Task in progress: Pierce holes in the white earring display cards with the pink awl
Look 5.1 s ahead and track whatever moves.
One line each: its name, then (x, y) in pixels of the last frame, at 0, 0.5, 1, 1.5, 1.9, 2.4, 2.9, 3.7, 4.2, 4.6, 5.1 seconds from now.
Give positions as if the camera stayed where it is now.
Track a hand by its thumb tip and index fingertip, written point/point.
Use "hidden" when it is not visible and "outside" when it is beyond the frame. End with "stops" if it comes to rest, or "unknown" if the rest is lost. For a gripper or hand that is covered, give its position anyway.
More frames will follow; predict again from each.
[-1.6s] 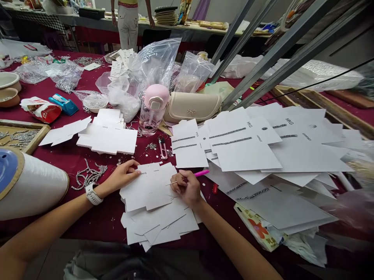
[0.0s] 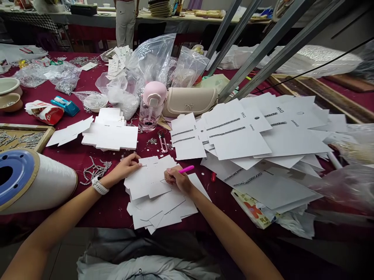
pink awl: (185, 170) (190, 166) (188, 168) (209, 159) (209, 159) (208, 160) (198, 161) (208, 172) (183, 166) (178, 170) (178, 173)
white earring display card: (113, 137) (113, 137) (113, 137) (113, 137) (113, 137) (117, 137) (124, 140) (152, 176) (154, 183) stops
left hand: (143, 164)/(141, 163) (143, 163)/(141, 162) (143, 163)/(141, 162) (138, 162)/(139, 148) (117, 150)/(120, 141) (117, 150)/(124, 143) (124, 156)/(135, 149) (144, 165)/(138, 168) (146, 167)/(138, 171) (146, 168)/(142, 170) (146, 168)/(144, 170)
right hand: (166, 170)/(176, 181) (170, 167)/(181, 178) (170, 167)/(180, 178) (193, 156)/(198, 170) (193, 155)/(197, 168) (192, 152)/(196, 167) (185, 152)/(183, 161) (198, 155)/(196, 159) (164, 155)/(168, 171) (160, 158)/(164, 175) (161, 162)/(166, 177)

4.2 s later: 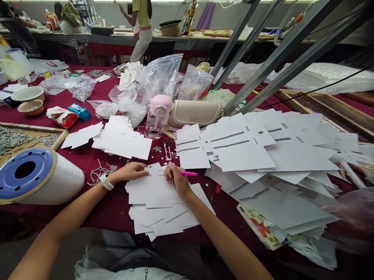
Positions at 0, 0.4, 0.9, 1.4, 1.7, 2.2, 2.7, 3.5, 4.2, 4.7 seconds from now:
pink awl: (186, 173) (181, 177) (181, 181) (168, 190) (167, 184) (180, 176) (179, 177) (179, 178) (176, 182) (178, 179)
right hand: (169, 161)/(171, 178) (164, 165)/(167, 181) (165, 168)/(169, 183) (156, 178)/(163, 187) (155, 175)/(157, 180) (166, 167)/(164, 179) (165, 168)/(164, 180) (165, 169)/(164, 180) (161, 174)/(164, 187) (161, 174)/(164, 186)

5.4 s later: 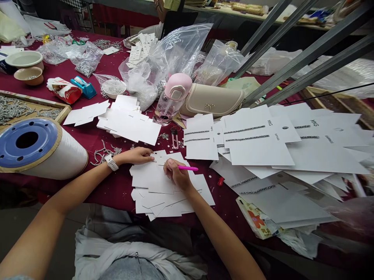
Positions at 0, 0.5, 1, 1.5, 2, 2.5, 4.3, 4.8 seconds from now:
pink awl: (186, 168) (185, 168) (184, 168) (193, 167) (196, 162) (196, 162) (203, 160) hidden
white earring display card: (135, 127) (135, 127) (135, 127) (135, 127) (135, 127) (135, 127) (167, 180) (167, 181)
right hand: (168, 159)/(170, 173) (167, 159)/(170, 173) (167, 160)/(168, 173) (173, 158)/(176, 170) (178, 158)/(183, 169) (178, 158)/(182, 168) (185, 152)/(176, 153) unknown

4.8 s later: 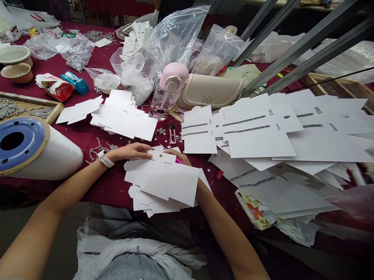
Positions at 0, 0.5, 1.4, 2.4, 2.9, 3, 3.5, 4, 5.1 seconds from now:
pink awl: hidden hidden (186, 164) (185, 169) (187, 167) (186, 167) (188, 166) (184, 167) (182, 172)
white earring display card: (164, 177) (164, 177) (155, 166) stops
left hand: (154, 157)/(151, 160) (154, 156)/(151, 159) (153, 149)/(151, 152) stops

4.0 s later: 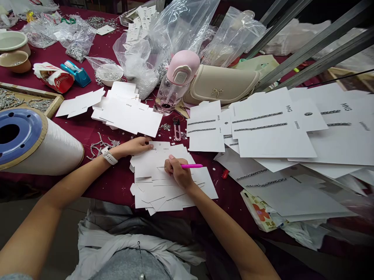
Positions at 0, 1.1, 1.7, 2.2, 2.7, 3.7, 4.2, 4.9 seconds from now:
pink awl: (190, 166) (187, 171) (196, 164) (207, 165) (202, 159) (201, 163) (224, 158) (222, 158)
left hand: (156, 146)/(155, 147) (156, 146)/(155, 148) (156, 146)/(156, 147) (155, 147)/(154, 146) (156, 146)/(155, 146) (156, 146)/(154, 148) (155, 147)/(153, 149) (141, 132)/(147, 122)
right hand: (168, 155)/(175, 173) (167, 159)/(173, 175) (172, 155)/(180, 171) (181, 154)/(187, 170) (178, 154)/(188, 168) (178, 156)/(187, 170) (201, 148)/(205, 165) (198, 146)/(201, 163)

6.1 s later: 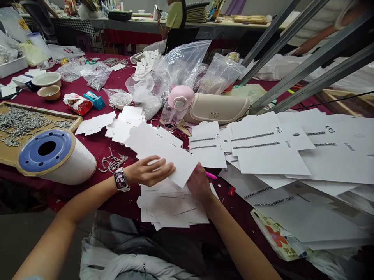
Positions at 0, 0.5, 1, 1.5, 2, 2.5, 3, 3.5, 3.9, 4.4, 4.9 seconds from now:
pink awl: (210, 176) (213, 178) (216, 178) (220, 179) (222, 177) (258, 197) (195, 178) (189, 179) (186, 180) (197, 183) (192, 182)
white earring display card: (162, 152) (166, 155) (166, 159) (177, 170) (171, 174) (169, 176) (165, 179) stops
left hand: (162, 174)/(175, 174) outside/(216, 261) outside (193, 197)/(213, 177) (158, 158)/(154, 163) (161, 160)/(156, 165) stops
right hand: (196, 161)/(182, 163) (190, 166)/(189, 168) (193, 167)/(192, 168) (198, 166)/(190, 164) (201, 162)/(195, 167) (246, 170)/(223, 180) (178, 167)/(176, 170) (176, 170)/(174, 174) (175, 170)/(175, 175) (180, 172)/(179, 177) (175, 175)/(175, 180)

